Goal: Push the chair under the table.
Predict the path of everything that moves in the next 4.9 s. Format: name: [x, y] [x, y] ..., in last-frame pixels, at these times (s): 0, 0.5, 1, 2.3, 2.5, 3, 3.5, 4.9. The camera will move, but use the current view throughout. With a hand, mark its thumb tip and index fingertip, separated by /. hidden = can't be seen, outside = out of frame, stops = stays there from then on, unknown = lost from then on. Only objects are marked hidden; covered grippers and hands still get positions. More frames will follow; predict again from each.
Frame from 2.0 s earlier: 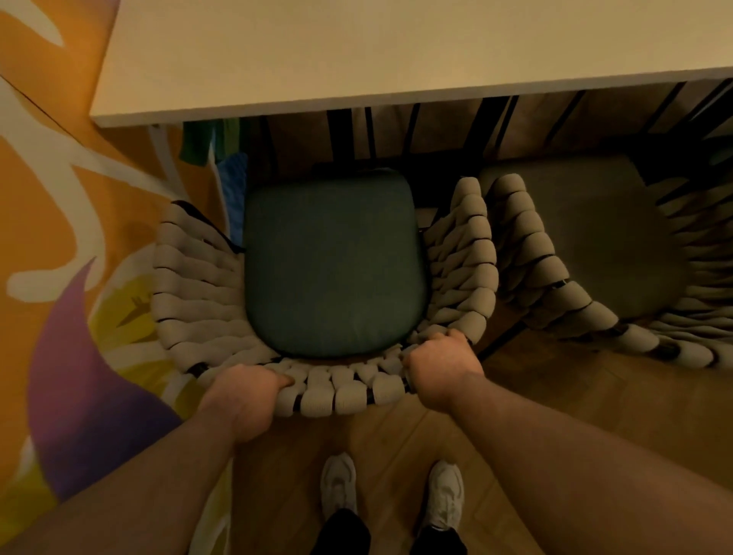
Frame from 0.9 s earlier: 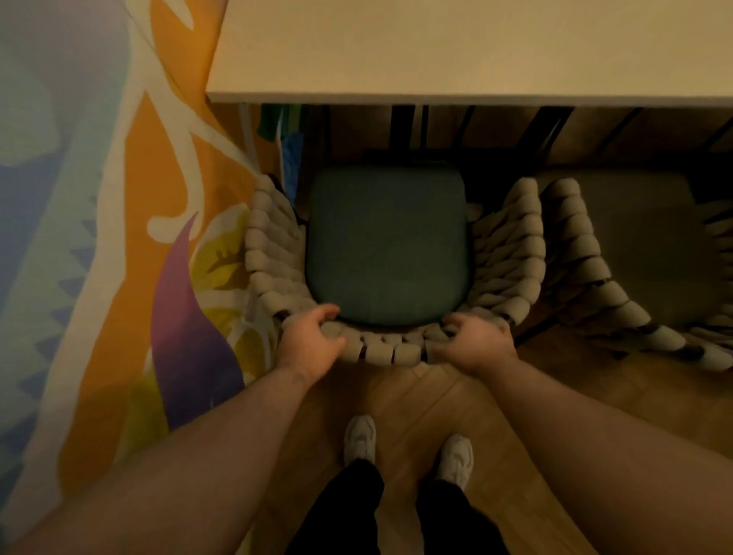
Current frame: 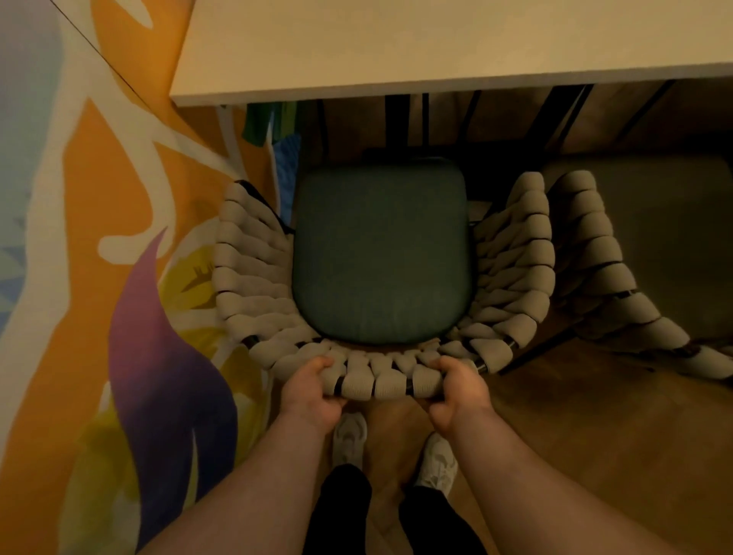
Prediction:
woven chair with green seat: [384, 275] [388, 266] [379, 261] [369, 224] [369, 222] [368, 221] [364, 217] [347, 215]
woven chair with olive-grey seat: [659, 263] [659, 263] [659, 263] [659, 263] [659, 263] [659, 263] [659, 263] [728, 269]
left hand: [335, 362]/[329, 358] [335, 360]/[323, 347] [330, 337]/[319, 328] [323, 270]/[309, 277] [321, 271]/[310, 276] [323, 265]/[254, 236] [343, 288]/[332, 266] [574, 336]/[515, 305]
right hand: [429, 363]/[431, 352] [436, 368]/[444, 352] [424, 342]/[429, 328] [407, 276]/[417, 275] [406, 274]/[422, 270] [416, 261]/[479, 241] [359, 282]/[389, 262] outside

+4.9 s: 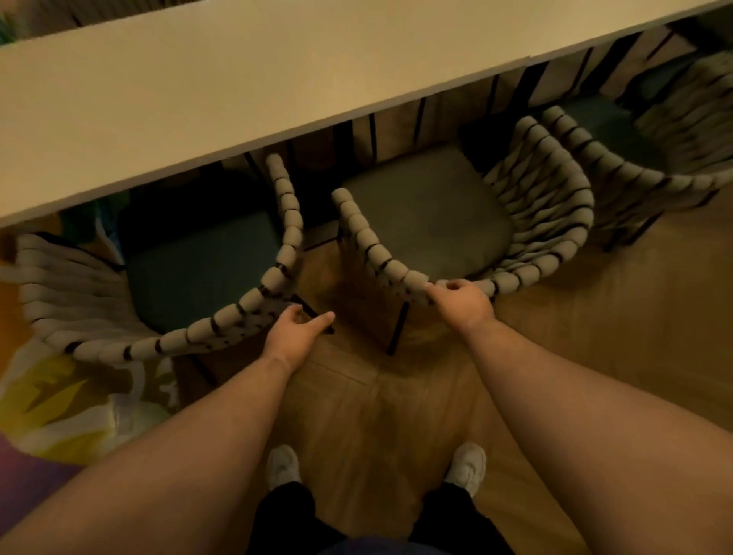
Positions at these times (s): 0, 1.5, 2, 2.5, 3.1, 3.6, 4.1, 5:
woven chair with olive-grey seat: [452, 223] [453, 226] [449, 227] [428, 210] [421, 207] [418, 211] [409, 209] [396, 214]
left hand: [331, 310]/[303, 302] [462, 288]/[457, 280] [461, 279]/[442, 274] [426, 257]/[402, 251] [435, 236]/[389, 212] [451, 257]/[434, 256] [441, 254]/[429, 250] [443, 255]/[434, 246]
right hand: [425, 279]/[446, 281] [557, 241]/[556, 234] [556, 238]/[555, 232] [521, 222]/[523, 218] [505, 212]/[520, 182] [501, 231]/[490, 232] [496, 222]/[486, 227] [493, 223]/[485, 221]

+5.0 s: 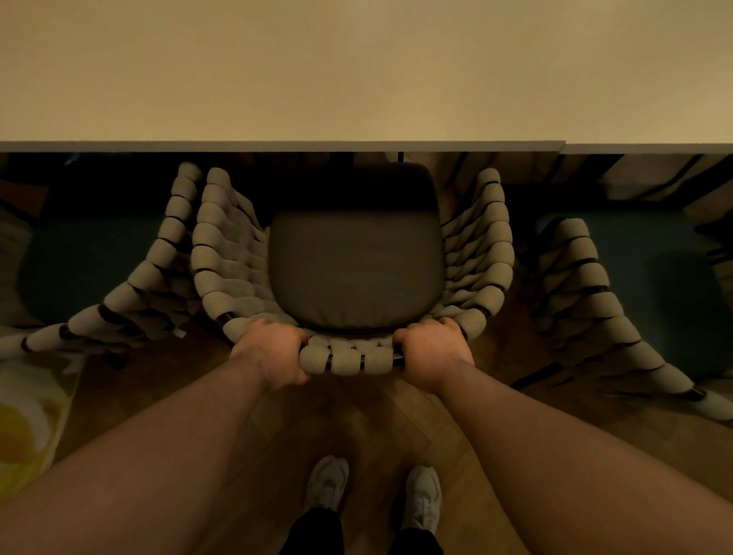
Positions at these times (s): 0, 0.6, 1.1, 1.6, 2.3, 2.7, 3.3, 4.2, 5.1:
woven chair with olive-grey seat: [355, 269] [341, 264] [326, 269] stops
woven chair with green seat: [647, 309] [647, 309] [647, 309] [653, 304] [627, 308] [633, 310] [631, 299] [626, 276] [621, 262]
left hand: [312, 371]/[311, 352] [377, 381]/[378, 340] [680, 432]/[631, 384] outside/[674, 348] outside/[730, 400] outside [730, 383]/[690, 364] outside/[661, 329] [702, 340]/[692, 334]
right hand: [400, 355]/[394, 347] [520, 410]/[526, 369] outside outside outside outside outside outside outside

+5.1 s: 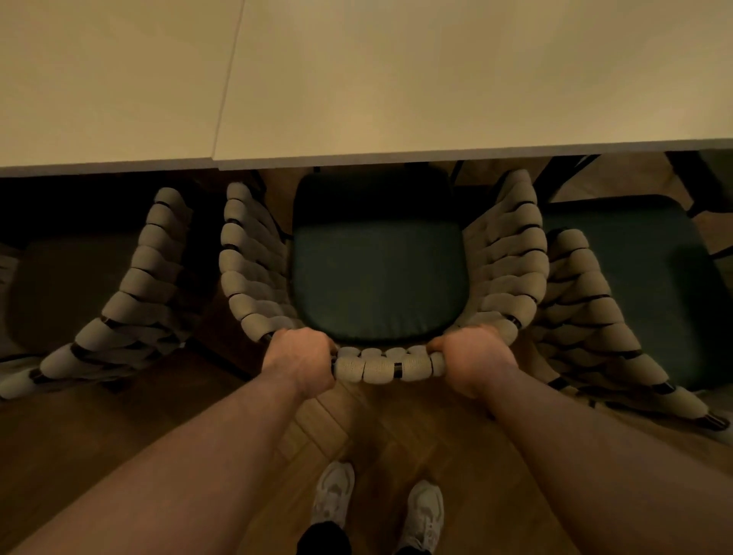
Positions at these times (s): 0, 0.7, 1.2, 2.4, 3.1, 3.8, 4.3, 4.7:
woven chair with green seat: [381, 275] [383, 274] [373, 270] [399, 284] stops
woven chair with green seat: [641, 303] [641, 303] [641, 303] outside [701, 318] [702, 292] [670, 291] [689, 290]
left hand: [333, 367]/[335, 360] [339, 373]/[340, 356] [357, 401]/[361, 361] outside/[690, 425] outside outside outside/[705, 374] outside
right hand: [441, 363]/[425, 346] [441, 366]/[431, 345] [501, 414]/[495, 362] outside outside outside outside outside

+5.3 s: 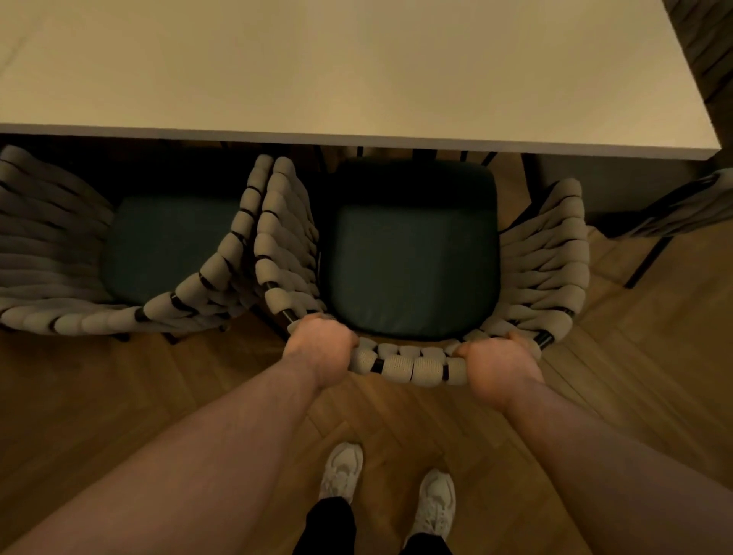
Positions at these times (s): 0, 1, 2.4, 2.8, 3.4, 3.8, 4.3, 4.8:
woven chair with green seat: [415, 269] [411, 271] [644, 163] stops
woven chair with olive-grey seat: [659, 172] [659, 172] [659, 172] [659, 172] [659, 172] [664, 132] [635, 155] [621, 166]
left hand: [345, 352]/[351, 349] [347, 364]/[356, 353] outside outside outside outside outside outside
right hand: [468, 366]/[454, 355] [467, 371]/[457, 359] outside outside outside outside outside outside

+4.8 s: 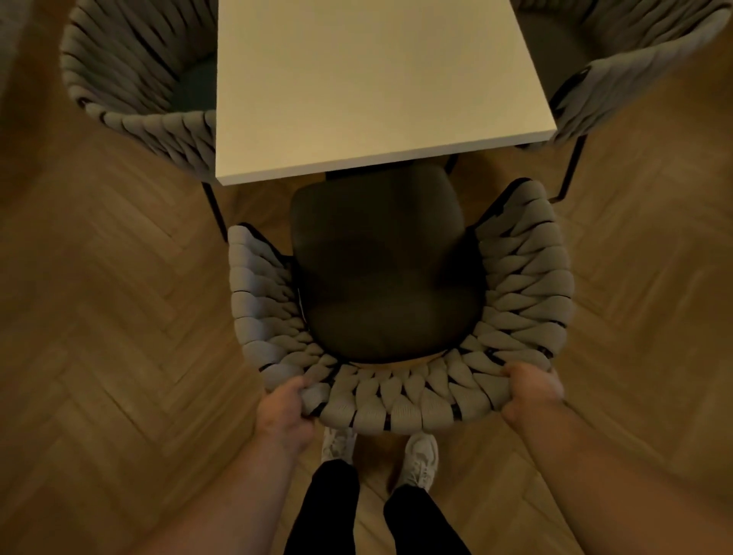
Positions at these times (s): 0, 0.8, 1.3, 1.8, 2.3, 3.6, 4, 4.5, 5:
woven chair with olive-grey seat: [395, 295] [397, 262] [399, 264] [404, 275] [391, 273] [391, 270] [369, 257] stops
left hand: [317, 383]/[308, 371] [306, 310]/[291, 307] [383, 371]/[365, 346] [396, 391]/[376, 376] [338, 381]/[348, 366] [366, 392]/[365, 369] [503, 316]/[488, 281] [726, 213]/[666, 188] [718, 64]/[650, 71]
right hand: [498, 369]/[526, 356] [495, 316]/[523, 314] [462, 344]/[447, 332] [485, 356]/[457, 343] [468, 358]/[447, 349] [492, 378]/[473, 348] [660, 327]/[642, 304] outside outside

